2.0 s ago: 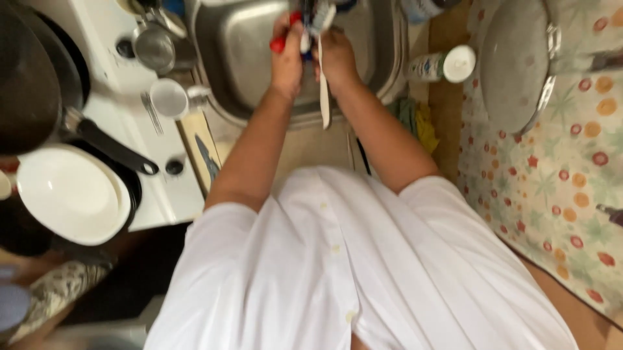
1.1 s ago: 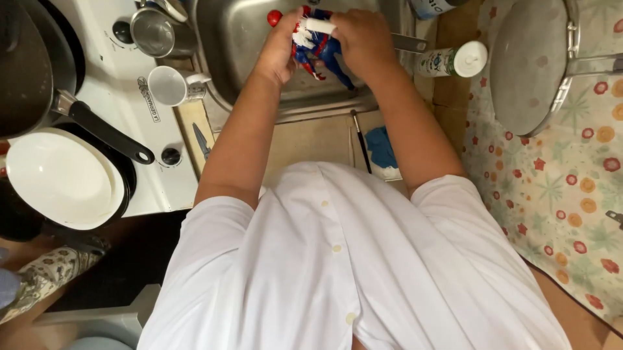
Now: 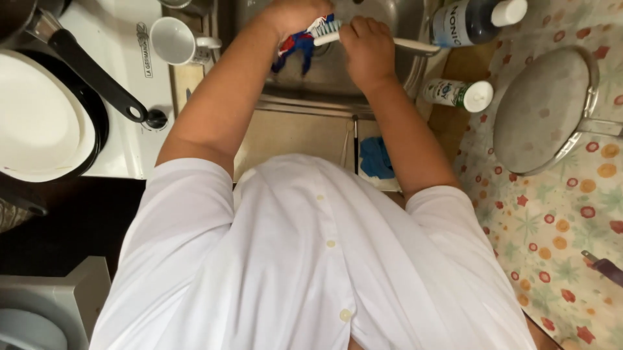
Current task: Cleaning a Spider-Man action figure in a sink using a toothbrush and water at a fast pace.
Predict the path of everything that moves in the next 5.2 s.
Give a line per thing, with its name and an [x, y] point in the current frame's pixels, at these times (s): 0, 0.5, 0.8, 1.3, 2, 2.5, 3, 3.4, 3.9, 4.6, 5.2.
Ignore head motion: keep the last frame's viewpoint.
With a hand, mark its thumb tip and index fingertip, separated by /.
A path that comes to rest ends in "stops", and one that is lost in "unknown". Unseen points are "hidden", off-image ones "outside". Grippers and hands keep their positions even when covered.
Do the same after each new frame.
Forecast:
Spider-Man action figure: [300, 41] [308, 45] [313, 42] [315, 46] [316, 50] [318, 46] [317, 29] [321, 37] [330, 52] [340, 46] [339, 43]
large white toothbrush: [365, 37] [374, 40] [376, 33] [373, 40] [372, 45] [378, 37] [362, 43] [347, 48] [344, 50] [361, 42] [350, 36]
left hand: [328, 18]/[317, 24] [338, 17]/[327, 25] [340, 17]/[335, 23] [343, 16]/[338, 24] [338, 25]/[333, 33] [339, 14]/[336, 22] [322, 0]/[315, 1] [316, 4]/[325, 17] [327, 6]/[338, 25] [335, 1]/[341, 26] outside/[343, 29]
right hand: [347, 37]/[347, 38] [354, 35]/[357, 38] [351, 36]/[350, 39] [352, 42]/[353, 41] [352, 44]/[353, 40] [357, 41]/[360, 41] [365, 47]/[362, 56] [351, 51]/[345, 51] [351, 48]/[355, 50] [363, 44]/[366, 51] [351, 44]/[355, 50]

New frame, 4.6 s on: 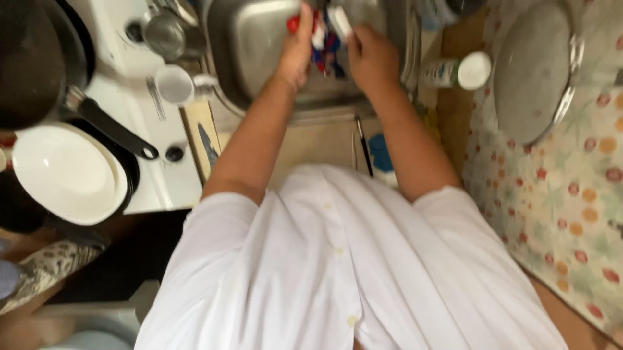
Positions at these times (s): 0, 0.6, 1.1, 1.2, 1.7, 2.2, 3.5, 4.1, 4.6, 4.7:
large white toothbrush: [346, 30] [333, 28] [339, 28] [337, 31] [347, 22] [351, 35] [333, 27] [333, 22] [330, 34] [323, 25]
left hand: outside/[322, 20] outside/[324, 23] [301, 2]/[324, 18] [304, 3]/[323, 22] [313, 13]/[322, 18] [318, 34]/[310, 22] outside/[315, 1] outside/[316, 2] outside/[313, 9] outside/[313, 8]
right hand: [348, 32]/[353, 38] [336, 35]/[342, 40] [344, 33]/[347, 43] [340, 34]/[344, 38] [352, 24]/[352, 37] [344, 34]/[342, 33] [337, 36]/[337, 35] [335, 30]/[340, 29] [335, 41]/[337, 38] [333, 36]/[330, 28]

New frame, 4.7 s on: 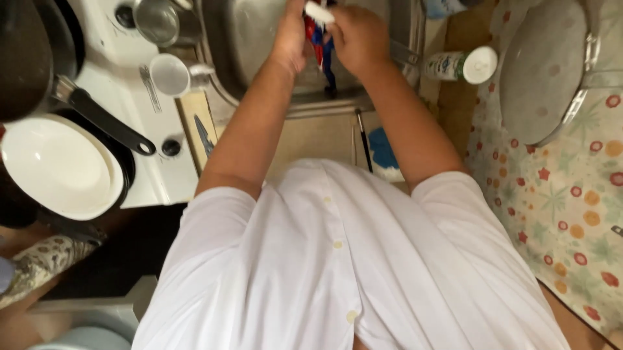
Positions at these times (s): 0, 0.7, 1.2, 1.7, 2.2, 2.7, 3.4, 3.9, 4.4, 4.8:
Spider-Man action figure: [318, 32] [317, 32] [323, 32] [325, 20] [321, 27] [322, 36] [322, 24] [321, 37] [323, 40] [325, 25]
large white toothbrush: [325, 17] [331, 27] [335, 16] [341, 28] [344, 35] [335, 25] [341, 23] [338, 34] [340, 30] [341, 27]
left hand: outside outside outside outside outside outside/[324, 5] outside outside/[320, 3] outside/[321, 3] outside
right hand: [335, 29]/[332, 20] [336, 33]/[336, 30] [343, 24]/[334, 11] [343, 36]/[337, 34] [346, 42]/[349, 43] [340, 33]/[340, 31] stops

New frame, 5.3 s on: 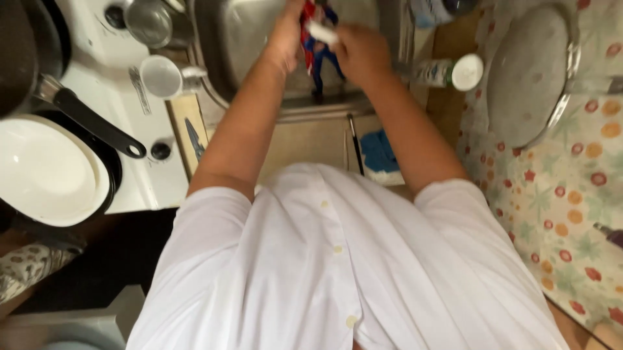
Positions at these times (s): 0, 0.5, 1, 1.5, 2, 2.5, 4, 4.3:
large white toothbrush: [329, 36] [328, 27] [327, 18] [339, 12] [328, 32] [338, 50] [345, 54] [345, 58]
left hand: outside/[318, 5] outside/[319, 6] outside/[320, 5] outside/[313, 1] outside/[318, 10] [304, 2]/[310, 4] outside [306, 8]/[313, 22]

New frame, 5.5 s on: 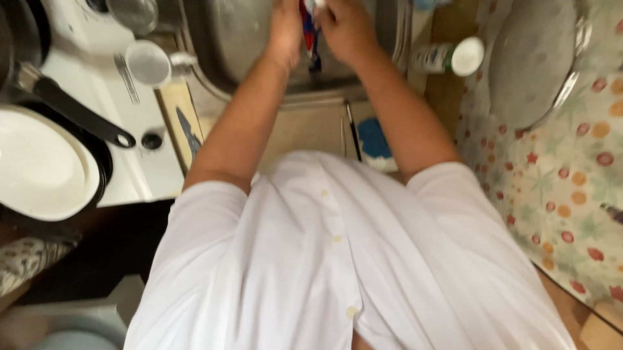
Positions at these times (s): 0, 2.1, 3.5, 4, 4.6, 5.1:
Spider-Man action figure: [310, 21] hidden [307, 8] [303, 7] [298, 6] outside
large white toothbrush: [318, 6] [332, 20] [319, 10] [309, 11] [317, 3] [317, 11]

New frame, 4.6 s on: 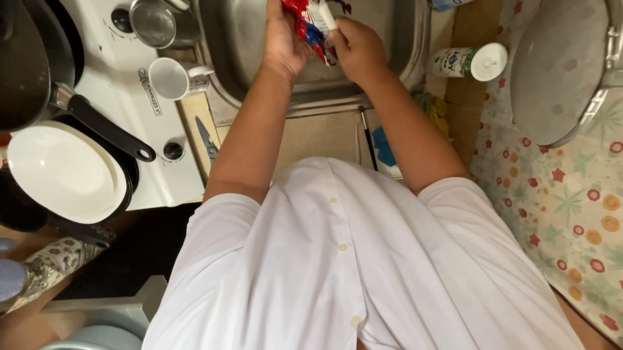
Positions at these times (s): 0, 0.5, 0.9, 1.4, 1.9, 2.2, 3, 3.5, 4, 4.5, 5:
Spider-Man action figure: [311, 24] [310, 15] [312, 28] [312, 25] [308, 14] [306, 7] [305, 11] [305, 19] [306, 22] [299, 19] [306, 27]
large white toothbrush: [328, 21] [329, 28] [325, 19] [328, 18] [329, 21] [328, 10] [320, 7] [316, 13] [324, 21] [320, 19] [322, 24]
right hand: [332, 34]/[334, 34] [332, 36]/[332, 28] [330, 26]/[328, 16] [334, 32]/[334, 25] [332, 22]/[336, 21] [338, 28]/[333, 15] [333, 24]/[332, 25] [328, 33]/[325, 23] [330, 27]/[332, 26] [323, 31]/[324, 13] [331, 27]/[326, 10]

